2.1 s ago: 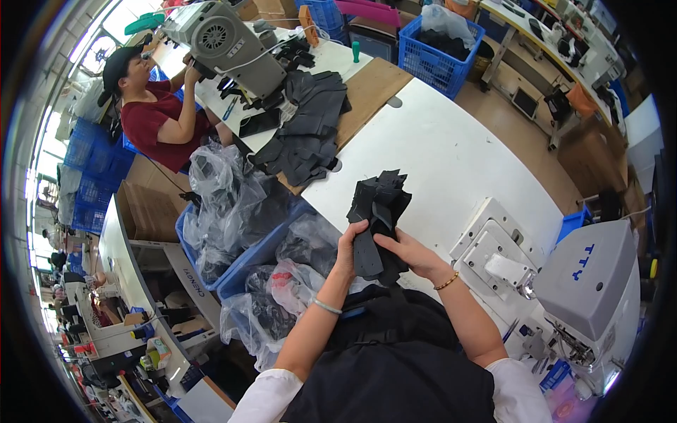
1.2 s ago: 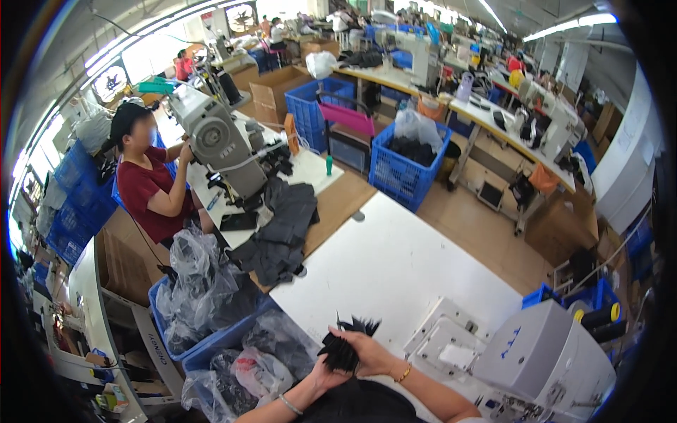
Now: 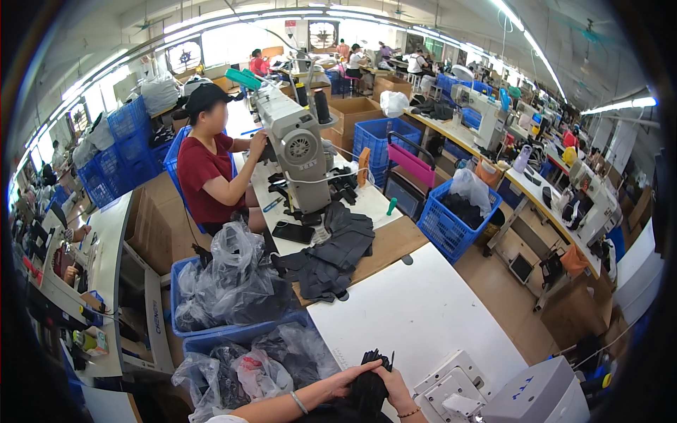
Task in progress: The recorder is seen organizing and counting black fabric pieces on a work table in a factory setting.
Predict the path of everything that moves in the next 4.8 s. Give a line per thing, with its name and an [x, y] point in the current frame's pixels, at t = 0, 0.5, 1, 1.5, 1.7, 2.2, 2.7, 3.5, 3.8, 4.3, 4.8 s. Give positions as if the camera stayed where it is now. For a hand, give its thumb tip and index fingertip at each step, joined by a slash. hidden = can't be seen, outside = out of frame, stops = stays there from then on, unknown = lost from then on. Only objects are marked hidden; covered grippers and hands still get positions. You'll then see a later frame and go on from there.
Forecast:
large stack of black fabric pieces: [369, 385] [356, 384] [345, 387] [364, 375] [372, 366] [368, 361] [373, 365] [339, 376] [331, 383] [333, 388] [336, 391]
left hand: [377, 361]/[383, 375] [365, 367]/[372, 374] [354, 370]/[359, 376] [377, 367]/[378, 369] [380, 353]/[383, 360] [372, 349]/[377, 352] [370, 353]/[379, 357] [347, 380]/[356, 372] [335, 388]/[341, 380] [344, 402]/[339, 381] [344, 407]/[341, 385]
right hand: [376, 366]/[369, 368] [367, 351]/[378, 339] [361, 358]/[370, 347] [387, 347]/[399, 346] [392, 336]/[392, 339] [393, 339]/[395, 339] [386, 350]/[393, 346] [361, 377]/[360, 368] [358, 381]/[366, 360] [365, 393]/[363, 376] [346, 400]/[369, 382]

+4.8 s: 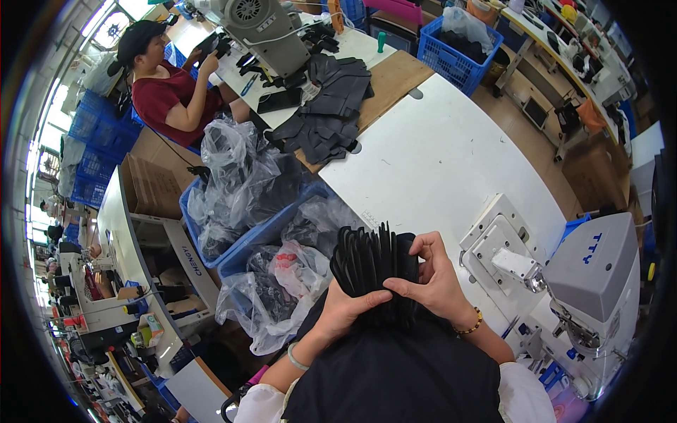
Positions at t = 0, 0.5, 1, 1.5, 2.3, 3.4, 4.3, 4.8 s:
large stack of black fabric pieces: [376, 272] [375, 272] [380, 275] [382, 274] [382, 271] [383, 272] [388, 275] [391, 274]
right hand: [390, 283]/[412, 250] [408, 279]/[395, 243] [410, 279]/[393, 254] [397, 281]/[404, 257] [403, 275]/[404, 229] [404, 272]/[396, 244] [401, 275]/[397, 244] [391, 275]/[404, 247]

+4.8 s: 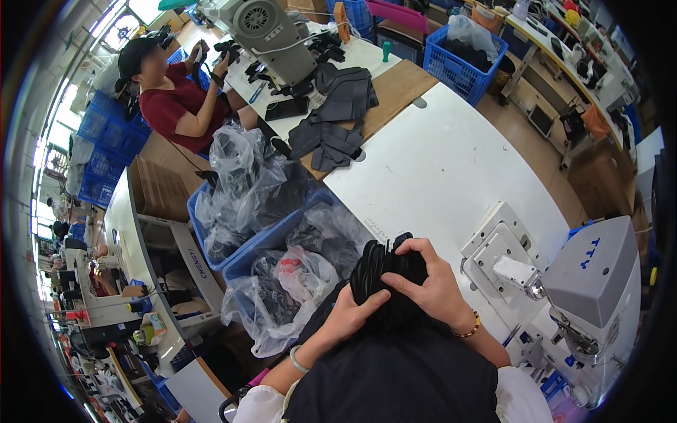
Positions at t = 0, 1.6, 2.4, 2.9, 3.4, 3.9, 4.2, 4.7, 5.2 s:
large stack of black fabric pieces: [388, 277] [460, 230] [450, 224] [444, 220] [444, 219] [442, 215] [439, 214] [440, 202] [443, 198]
small stack of black fabric pieces: hidden [336, 249] [340, 277] [325, 280] [318, 287] [322, 288] [325, 288] [336, 279] [337, 279]
left hand: [387, 290]/[386, 273] [348, 247]/[357, 261] [357, 276]/[359, 287] [339, 276]/[340, 286] [331, 279]/[330, 287] [334, 278]/[333, 287] [337, 278]/[334, 286] [343, 272]/[349, 266] [347, 272]/[352, 265]
right hand: [388, 279]/[402, 251] [453, 215]/[468, 178] [435, 217]/[465, 189] [429, 215]/[451, 200] [433, 218]/[450, 214] [431, 220]/[447, 209] [430, 218]/[444, 204] [432, 212]/[447, 196] [434, 196]/[437, 190]

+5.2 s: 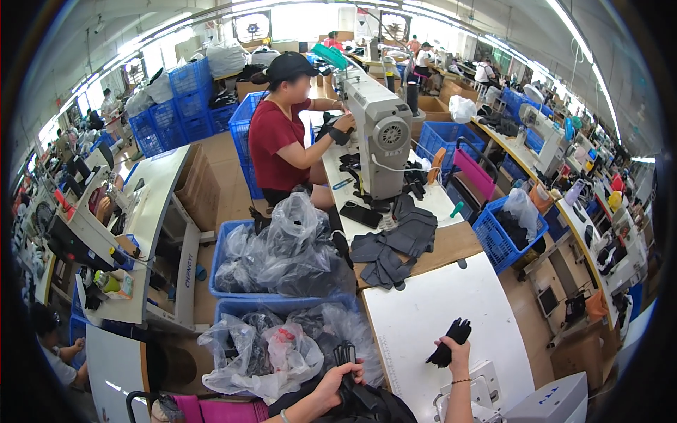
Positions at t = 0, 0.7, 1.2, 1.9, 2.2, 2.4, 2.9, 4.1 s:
large stack of black fabric pieces: [450, 343] [440, 352] [443, 350] [464, 338] [468, 342] [468, 341] [468, 340] [468, 335]
small stack of black fabric pieces: [346, 368] [355, 358] [357, 363] [346, 367] [354, 367] [354, 367] [353, 366] [413, 349]
left hand: [358, 366]/[362, 363] [366, 359]/[370, 355] [370, 364]/[372, 361] [358, 365]/[361, 360] [364, 365]/[367, 360] [365, 366]/[366, 361] [364, 365]/[366, 360] [430, 363]/[422, 359]
right hand: [444, 339]/[448, 335] [458, 340]/[452, 339] [460, 334]/[457, 337] [455, 337]/[467, 334] [458, 350]/[475, 338] [456, 350]/[472, 338] [455, 343]/[473, 336] [472, 334]/[469, 319]

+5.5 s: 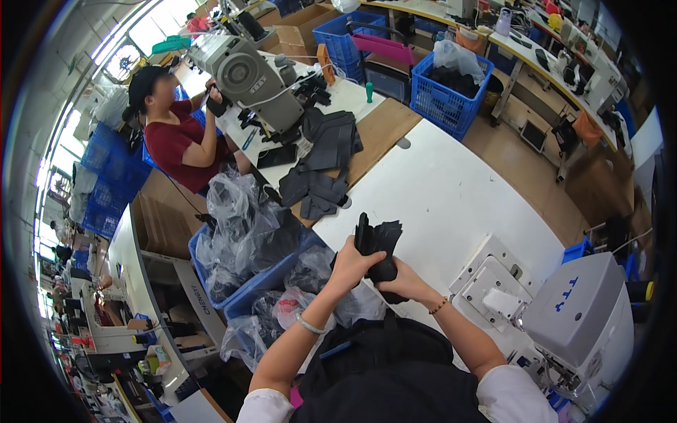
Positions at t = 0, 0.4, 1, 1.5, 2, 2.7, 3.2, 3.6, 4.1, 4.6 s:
large stack of black fabric pieces: [386, 254] [405, 156] [390, 153] [397, 155] stops
small stack of black fabric pieces: [364, 239] [307, 268] [301, 316] [315, 297] [320, 327] [249, 367] [249, 380] [248, 382] [256, 381] [242, 379]
clear plastic bag with red print: [270, 323] [270, 323] [270, 323] [270, 323] [270, 323] [281, 333] [270, 340] [267, 342] [271, 340] [260, 344]
bunch of black pieces with grey strips: hidden hidden hidden hidden hidden [269, 335] [270, 342] [281, 340] [287, 340] [289, 339]
left hand: [382, 253]/[366, 245] [324, 264]/[321, 272] [304, 307]/[307, 312] [326, 298]/[331, 290] [332, 336]/[338, 328] [256, 357]/[245, 366] [253, 375]/[249, 378] [254, 377]/[251, 380] [262, 378]/[259, 379] [250, 375]/[245, 376]
right hand: [377, 285]/[378, 265] [390, 159]/[391, 160] [374, 161]/[403, 160] [324, 269]/[326, 239] [304, 321]/[305, 311] [279, 341]/[283, 340] [268, 348]/[260, 334] [284, 361]/[281, 343] [283, 360]/[284, 342] [282, 358]/[285, 337]

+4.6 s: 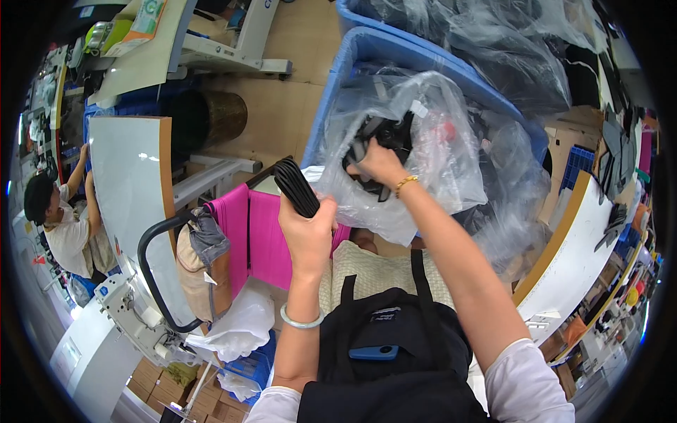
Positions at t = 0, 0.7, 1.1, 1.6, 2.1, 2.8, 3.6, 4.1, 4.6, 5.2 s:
small stack of black fabric pieces: [297, 189] [303, 194] [304, 192] [303, 193] [303, 188] [306, 151] [549, 275] [548, 276] [575, 309] [563, 325]
clear plastic bag with red print: [397, 157] [400, 162] [410, 163] [413, 164] [412, 162] [423, 166] [493, 225] stops
bunch of black pieces with grey strips: [379, 151] [377, 163] [375, 162] [365, 170] [364, 154] [555, 250] [554, 299] [532, 275] [571, 321] [571, 321]
black fabric piece with grey strip: hidden hidden hidden hidden hidden hidden hidden hidden [562, 341] [565, 324]
left hand: [329, 198]/[313, 191] [332, 205]/[318, 198] [336, 204]/[321, 195] [335, 204]/[320, 195] [332, 200]/[321, 192] [337, 169]/[319, 166] [554, 284]/[549, 279] [554, 280]/[550, 276] [578, 317]/[573, 308] [577, 313]/[565, 316]
right hand: [350, 171]/[375, 142] [369, 160]/[376, 147] [350, 178]/[368, 155] [347, 182]/[360, 162] [343, 174]/[360, 150] [550, 260]/[554, 236] [563, 294]/[571, 294] [545, 288]/[550, 286] [571, 337]/[579, 332] [548, 343]/[553, 347]

